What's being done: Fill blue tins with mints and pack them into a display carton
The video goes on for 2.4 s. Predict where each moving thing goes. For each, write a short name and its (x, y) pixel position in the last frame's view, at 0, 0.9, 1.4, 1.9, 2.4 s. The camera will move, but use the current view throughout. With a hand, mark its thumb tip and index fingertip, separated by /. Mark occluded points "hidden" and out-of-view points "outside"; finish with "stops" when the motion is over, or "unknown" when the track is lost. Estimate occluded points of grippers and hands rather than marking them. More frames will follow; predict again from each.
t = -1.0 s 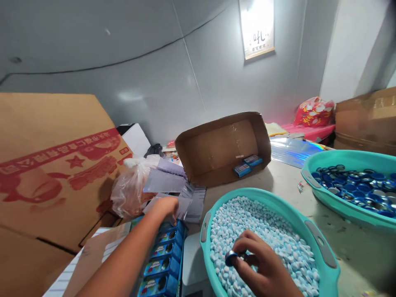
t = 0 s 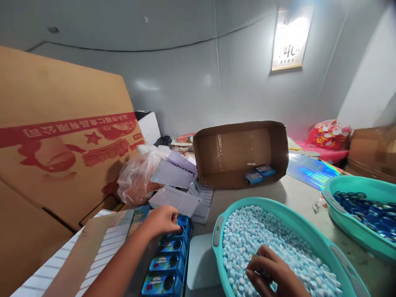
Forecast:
round blue mint tin: hidden hidden outside (171, 239) (176, 242)
left hand: (176, 229)/(172, 228) (236, 296)/(237, 257) outside (176, 243)/(175, 241) (175, 243)/(175, 229)
right hand: (248, 269)/(249, 282) (252, 284)/(246, 291) outside/(236, 275) outside/(240, 255) outside/(240, 256)

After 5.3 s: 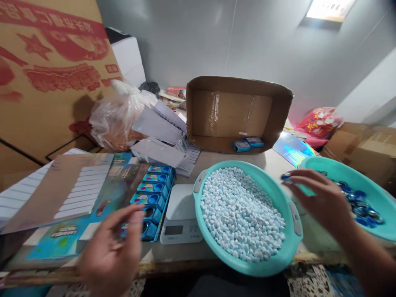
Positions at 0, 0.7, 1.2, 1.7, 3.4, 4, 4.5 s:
round blue mint tin: (286, 177) (208, 242) (194, 233) (182, 226) hidden (150, 213) (150, 213)
round blue mint tin: hidden hidden (297, 182) hidden (188, 235) (139, 229) (136, 232)
left hand: (155, 218)/(149, 202) (205, 254)/(206, 240) unknown
right hand: (287, 187)/(285, 186) (208, 243)/(202, 246) (294, 189)/(291, 183) (252, 201)/(247, 191) (190, 246)/(195, 247) (148, 243)/(151, 235) (166, 228)/(149, 217)

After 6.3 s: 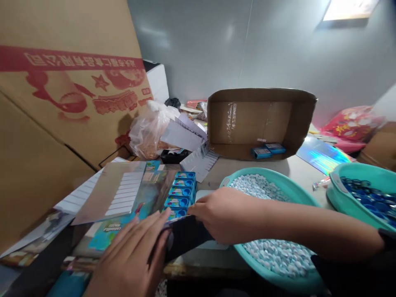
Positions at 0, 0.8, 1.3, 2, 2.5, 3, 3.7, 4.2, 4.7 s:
holographic sticker sheet: (176, 237) (204, 221) (197, 227) (198, 225) (201, 221) (200, 222) (202, 223) (199, 222) (202, 171)
holographic sticker strip: hidden hidden hidden hidden hidden hidden hidden (191, 235) (167, 234)
left hand: (172, 235)/(177, 212) (202, 221)/(209, 206) (196, 232)/(211, 227) (199, 231)/(207, 225) (197, 223)/(199, 205) (201, 228)/(207, 221) (193, 228)/(204, 220) (180, 245)/(188, 237) (164, 233)/(156, 221)
right hand: (206, 224)/(199, 223) (228, 208)/(219, 213) (226, 215)/(221, 221) (226, 213)/(220, 221) (227, 212)/(219, 216) (228, 212)/(219, 218) (226, 215)/(217, 220) (226, 209)/(218, 214) (209, 199)/(200, 187)

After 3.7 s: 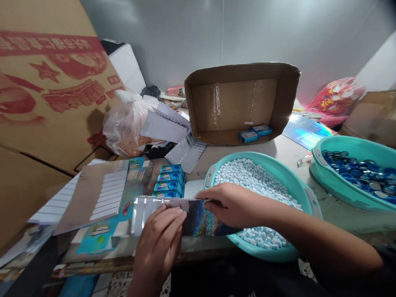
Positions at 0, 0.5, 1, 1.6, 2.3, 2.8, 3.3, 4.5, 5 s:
holographic sticker sheet: (184, 217) (181, 217) (182, 164) (199, 165) (199, 165) (199, 165) (168, 140) hidden hidden
holographic sticker strip: hidden (173, 231) (152, 233) (160, 239) (164, 223) stops
left hand: (177, 223)/(185, 215) (162, 243)/(166, 236) (146, 233)/(141, 221) (150, 240)/(145, 232) (158, 217)/(144, 224) (133, 228)/(127, 223) (149, 176)/(137, 149) unknown
right hand: (208, 206)/(199, 212) (208, 200)/(200, 206) (191, 192)/(182, 181) (167, 232)/(173, 219) (172, 222)/(182, 218) (188, 294)/outside (206, 151)/(196, 151) unknown

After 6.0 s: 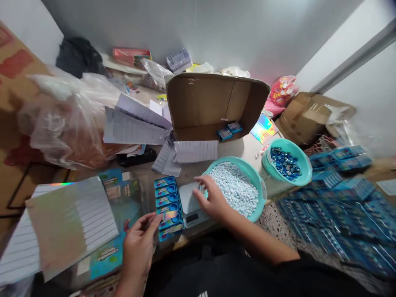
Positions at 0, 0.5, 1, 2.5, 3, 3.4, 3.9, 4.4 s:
holographic sticker sheet: (196, 151) (196, 151) (196, 151) (199, 208) (213, 223) (203, 241) (189, 231) (169, 232)
holographic sticker strip: (168, 215) (175, 214) (176, 215) hidden (171, 220) stops
left hand: (159, 215)/(153, 214) (172, 214)/(167, 212) (174, 216)/(167, 212) (178, 236)/(172, 206) (168, 253)/(183, 225) (177, 244)/(187, 234) (166, 241)/(175, 230) (158, 244)/(149, 246)
right hand: (196, 189)/(195, 178) (181, 207)/(181, 215) (183, 213)/(183, 214) (205, 223)/(195, 215) (209, 223)/(200, 221) (211, 217)/(203, 222) (192, 208)/(185, 214) (180, 207)/(173, 213)

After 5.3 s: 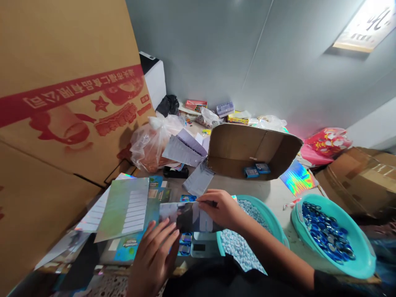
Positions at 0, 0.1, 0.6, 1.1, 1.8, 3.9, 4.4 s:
holographic sticker sheet: (189, 217) (188, 216) (182, 214) (192, 201) (221, 183) (200, 216) (195, 222)
holographic sticker strip: hidden hidden hidden (184, 214) (186, 224) hidden hidden
left hand: (174, 238)/(178, 232) (174, 230)/(174, 218) (173, 219)/(178, 209) (175, 226)/(173, 218) (183, 223)/(179, 219) unknown
right hand: (198, 204)/(194, 206) (194, 205)/(191, 208) (191, 200)/(187, 202) (207, 187)/(204, 187) (189, 224)/(188, 224) (203, 209)/(197, 206) (197, 212)/(193, 208)

